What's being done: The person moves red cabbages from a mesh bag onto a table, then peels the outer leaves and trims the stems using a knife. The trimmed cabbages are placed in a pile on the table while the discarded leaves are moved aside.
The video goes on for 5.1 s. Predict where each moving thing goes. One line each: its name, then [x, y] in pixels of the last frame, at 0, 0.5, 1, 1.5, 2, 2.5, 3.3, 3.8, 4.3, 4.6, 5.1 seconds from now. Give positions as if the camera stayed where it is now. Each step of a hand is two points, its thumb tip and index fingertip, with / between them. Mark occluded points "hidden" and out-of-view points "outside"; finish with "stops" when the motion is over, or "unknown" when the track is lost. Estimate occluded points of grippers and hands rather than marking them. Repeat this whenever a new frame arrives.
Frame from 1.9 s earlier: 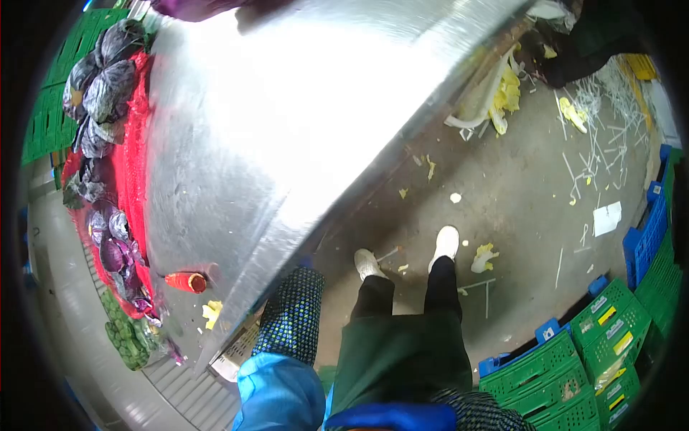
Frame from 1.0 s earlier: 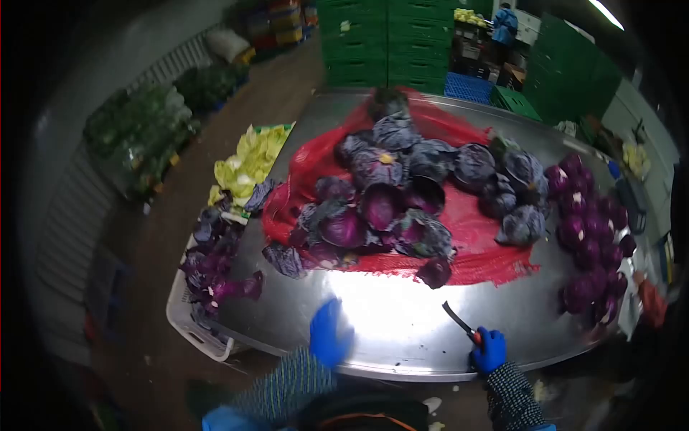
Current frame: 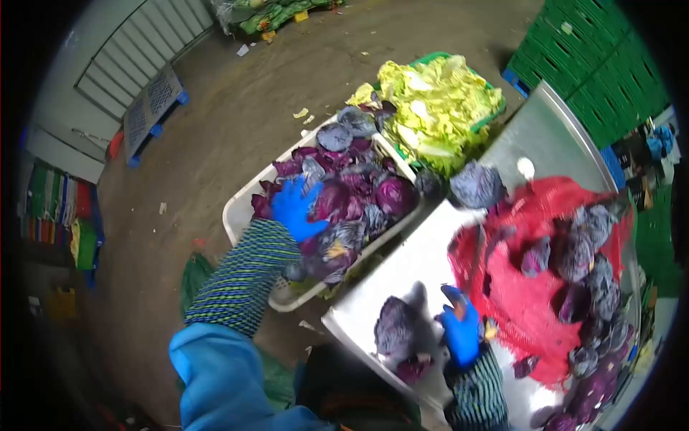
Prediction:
curved knife with red handle: [460, 310] [422, 246] [486, 393] [498, 415] [463, 412] [461, 428] [479, 385] [500, 377] [517, 360] [507, 359] [506, 366]
large red cabbage: [574, 254] [574, 254] [574, 254] [559, 269] [480, 373] [477, 376] [497, 366] [490, 361] [485, 362] [482, 365] [473, 364]
bunch of loose purple cabbage leaves: [339, 215] [343, 201] stops
large cupped purple cabbage leaf: hidden hidden hidden hidden hidden hidden hidden hidden [516, 340] [500, 341] [527, 350]
left hand: [323, 228]/[319, 183] [350, 158]/[345, 143] [511, 236]/[525, 206] [557, 266]/[566, 238] [451, 377]/[503, 366] [453, 386]/[504, 356] [491, 380]/[520, 337] [483, 373]/[512, 332] [480, 373]/[503, 335] [476, 379]/[499, 343] [478, 342]/[484, 321]
right hand: [434, 310]/[443, 285] [388, 261]/[396, 238] [474, 396]/[471, 390] [490, 417]/[492, 412] [452, 418]/[478, 407] outside/[462, 423] [473, 383]/[476, 386] [497, 379]/[504, 370] [508, 370]/[514, 360] [504, 359]/[504, 354] [488, 382]/[511, 368]

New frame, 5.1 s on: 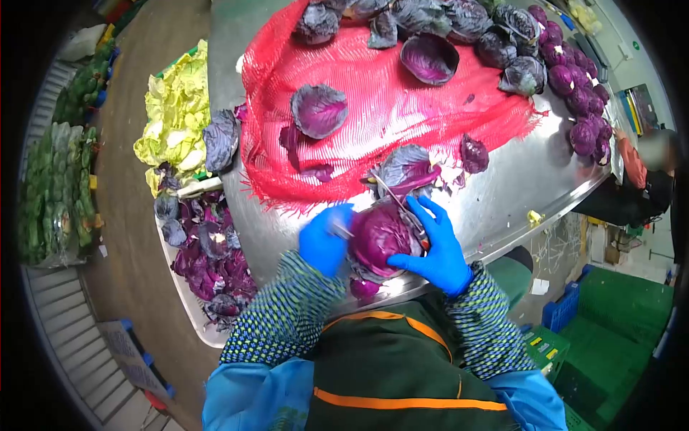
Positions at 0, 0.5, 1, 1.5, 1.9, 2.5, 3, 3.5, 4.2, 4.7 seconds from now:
curved knife with red handle: [403, 210] [471, 177] [407, 230] [431, 230] [411, 204] [435, 218] [453, 222] [436, 271] [447, 179] [482, 185]
large red cabbage: [381, 239] [362, 235] [351, 240] [370, 243] [385, 241] [379, 239] [410, 259] [403, 226] [405, 222] [397, 232]
left hand: [354, 225]/[342, 200] [369, 252]/[349, 198] [352, 259]/[321, 215] [377, 272]/[341, 216] [393, 279]/[358, 223] [381, 286]/[341, 211] [399, 304]/[395, 221] [406, 250]/[379, 196] [415, 254]/[394, 193] [404, 284]/[384, 212]
right hand: [404, 244]/[418, 199] [463, 178]/[462, 167] [398, 214]/[399, 201] [435, 225]/[436, 199] [411, 229]/[410, 212] [430, 244]/[442, 201] [436, 230]/[437, 207] [434, 241]/[432, 235] [446, 188]/[443, 169] [460, 198]/[461, 181]

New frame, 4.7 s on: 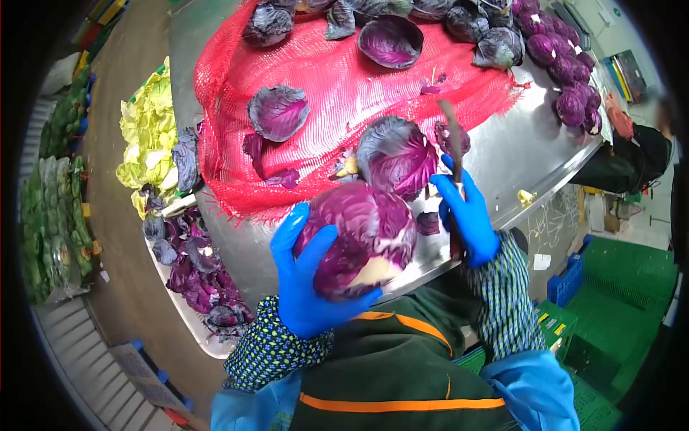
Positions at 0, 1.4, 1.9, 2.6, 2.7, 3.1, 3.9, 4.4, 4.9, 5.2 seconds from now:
curved knife with red handle: [456, 172] [450, 203] [415, 228] [388, 203] [384, 192] [411, 166] [408, 220] [455, 180] [432, 213] [405, 229]
large red cabbage: [355, 239] [340, 261] [367, 229] [375, 220] [374, 219] [374, 234] [348, 234] [319, 246] [356, 236] [371, 223]
left hand: [373, 292]/[334, 222] [306, 291]/[288, 194] [385, 268]/[338, 209] [395, 243]/[339, 191] [395, 241]/[339, 189] [387, 270]/[342, 218] [374, 273]/[303, 228] [308, 294]/[276, 221] [367, 271]/[316, 205] [389, 248]/[339, 194]
right hand: [432, 189]/[433, 170] [422, 217]/[415, 186] [407, 238]/[415, 213] [415, 226]/[397, 201] [409, 214]/[392, 187] [393, 188]/[408, 176] [394, 242]/[398, 204] [431, 198]/[432, 181] [416, 238]/[432, 206] [421, 252]/[416, 221]

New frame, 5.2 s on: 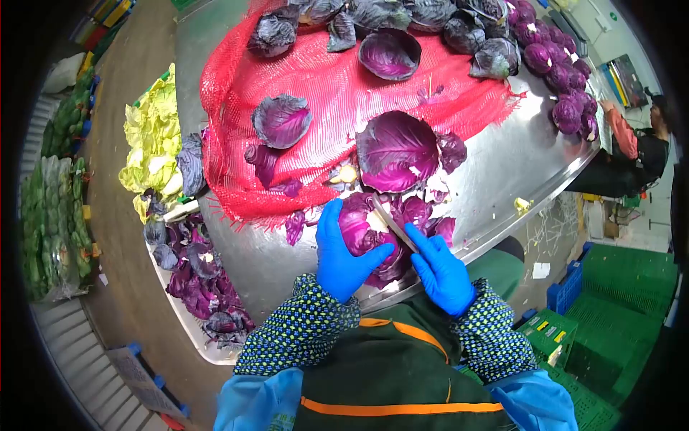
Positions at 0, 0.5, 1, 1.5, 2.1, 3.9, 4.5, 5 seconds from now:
curved knife with red handle: [403, 235] [408, 193] [415, 206] [411, 216] [422, 209] [452, 196] [409, 229] [400, 244]
large red cabbage: [369, 230] [375, 233] [358, 262] [333, 239] [341, 244] [295, 245] [331, 285] [330, 309]
left hand: [387, 253]/[339, 202] [390, 257]/[342, 209] [377, 305]/[338, 251] [370, 281]/[303, 251] [369, 289]/[314, 254] [286, 284]/[315, 224] [291, 219]/[345, 225] [301, 271]/[346, 246]
right hand: [418, 257]/[413, 227] [411, 217]/[404, 187] [399, 203]/[398, 212] [392, 239]/[390, 201] [398, 247]/[396, 204] [418, 220]/[419, 202] [390, 285]/[378, 226] [395, 293]/[377, 263]

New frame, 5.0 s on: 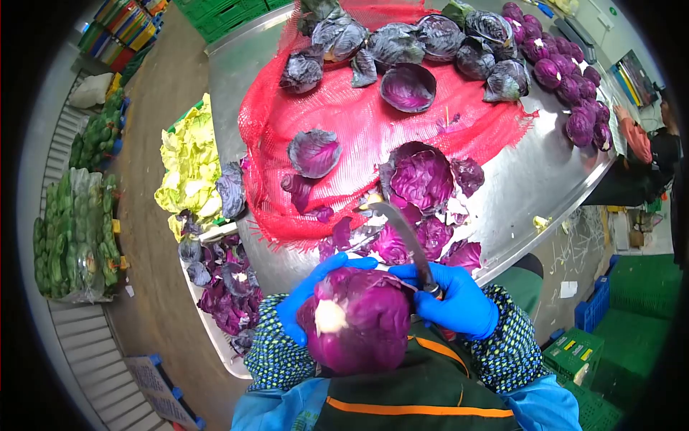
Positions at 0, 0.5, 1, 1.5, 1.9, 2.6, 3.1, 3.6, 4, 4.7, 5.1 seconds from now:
curved knife with red handle: [418, 259] [464, 279] [493, 233] [554, 139] [519, 126] [421, 230] [408, 228] [439, 256] [419, 227] [396, 204] [375, 233]
large red cabbage: [356, 320] [313, 252] [495, 186] [560, 121] [577, 134] stops
small red cabbage: [301, 71] [301, 71] [301, 71] [302, 56] [306, 94] [378, 225] [371, 227] [385, 261] [379, 252] [358, 233] [354, 256]
left hand: [333, 281]/[372, 263] [316, 262]/[334, 232] [396, 214]/[375, 168] [317, 81]/[281, 46] [304, 99]/[287, 88] [384, 257]/[361, 203] [375, 254]/[349, 209] [388, 291]/[373, 256] [382, 270]/[354, 243] [376, 256]/[341, 223] [364, 274]/[333, 238]
right hand: [413, 300]/[398, 275] [448, 285]/[442, 266] [519, 186]/[490, 174] [577, 132]/[565, 123] [515, 115]/[500, 113] [420, 261]/[427, 234] [408, 243]/[408, 238] [428, 265]/[430, 243] [417, 242]/[415, 234] [402, 235]/[403, 206] [384, 243]/[384, 228]

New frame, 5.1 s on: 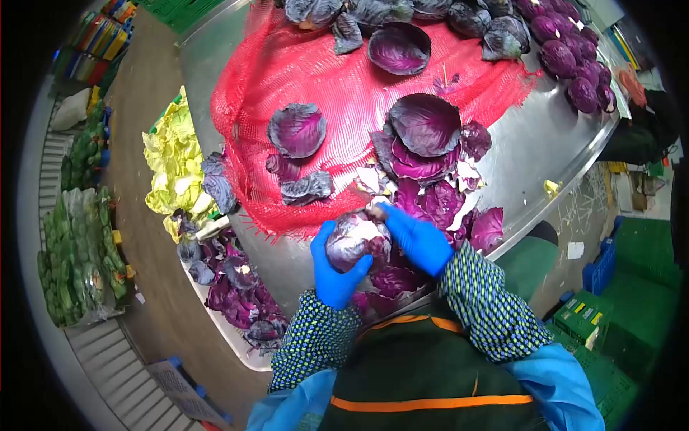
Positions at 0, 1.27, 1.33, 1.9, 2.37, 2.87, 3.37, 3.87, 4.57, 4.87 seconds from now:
curved knife with red handle: [379, 213] [466, 187] [462, 171] [428, 191] [478, 209] [431, 221] [410, 213] [457, 189] [428, 213] [452, 203]
small red cabbage: [357, 242] [357, 274] [353, 284] [339, 262] [331, 266] [392, 247] [394, 239] [384, 266] [369, 257] [369, 255]
left hand: [371, 261]/[332, 224] [349, 309]/[322, 238] [345, 327]/[316, 241] [330, 310]/[285, 233] [293, 261]/[328, 224] [411, 276]/[366, 225] [415, 259]/[376, 213] [391, 302]/[353, 233] [398, 299]/[333, 262] [398, 298]/[327, 249]
right hand: [390, 224]/[388, 206] [435, 189]/[431, 190] [444, 183]/[440, 172] [413, 235]/[422, 196] [452, 219]/[456, 198] [440, 262]/[441, 231] [439, 235]/[429, 208] [435, 197]/[436, 200] [415, 267]/[421, 242] [422, 266]/[423, 241]

